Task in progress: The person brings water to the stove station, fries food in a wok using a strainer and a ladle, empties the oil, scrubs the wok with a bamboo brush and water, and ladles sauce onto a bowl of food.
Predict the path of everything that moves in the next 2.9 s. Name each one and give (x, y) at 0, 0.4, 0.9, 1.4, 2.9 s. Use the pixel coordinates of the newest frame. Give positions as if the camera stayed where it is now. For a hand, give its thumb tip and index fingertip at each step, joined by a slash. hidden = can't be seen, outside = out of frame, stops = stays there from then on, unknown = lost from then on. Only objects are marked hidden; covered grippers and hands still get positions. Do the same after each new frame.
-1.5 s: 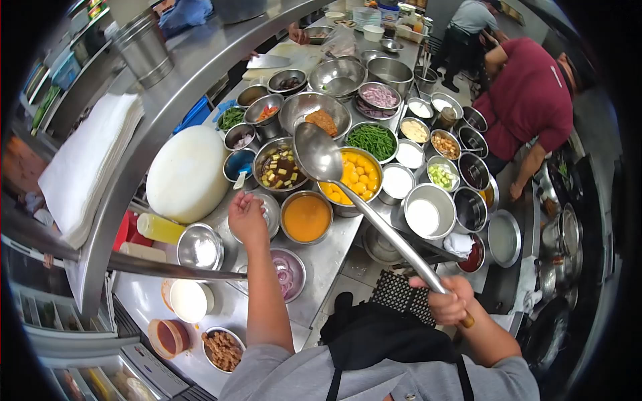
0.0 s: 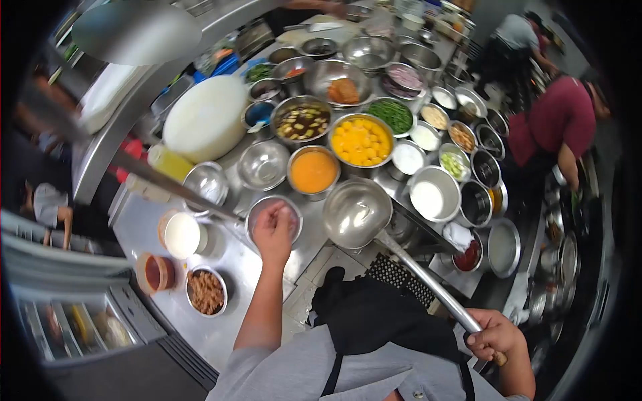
long steel ladle with wooden handle tip: (396, 249) (182, 288) (154, 285) (145, 287) (145, 290)
left hand: (281, 211)/(279, 205) (167, 316)/(171, 318) (153, 290)/(158, 293) (155, 290)/(159, 293) (198, 315)/(203, 313)
right hand: (471, 341)/(454, 319) (269, 318)/(258, 304) (191, 294)/(182, 284) (174, 289)/(176, 286) (181, 293)/(183, 292)

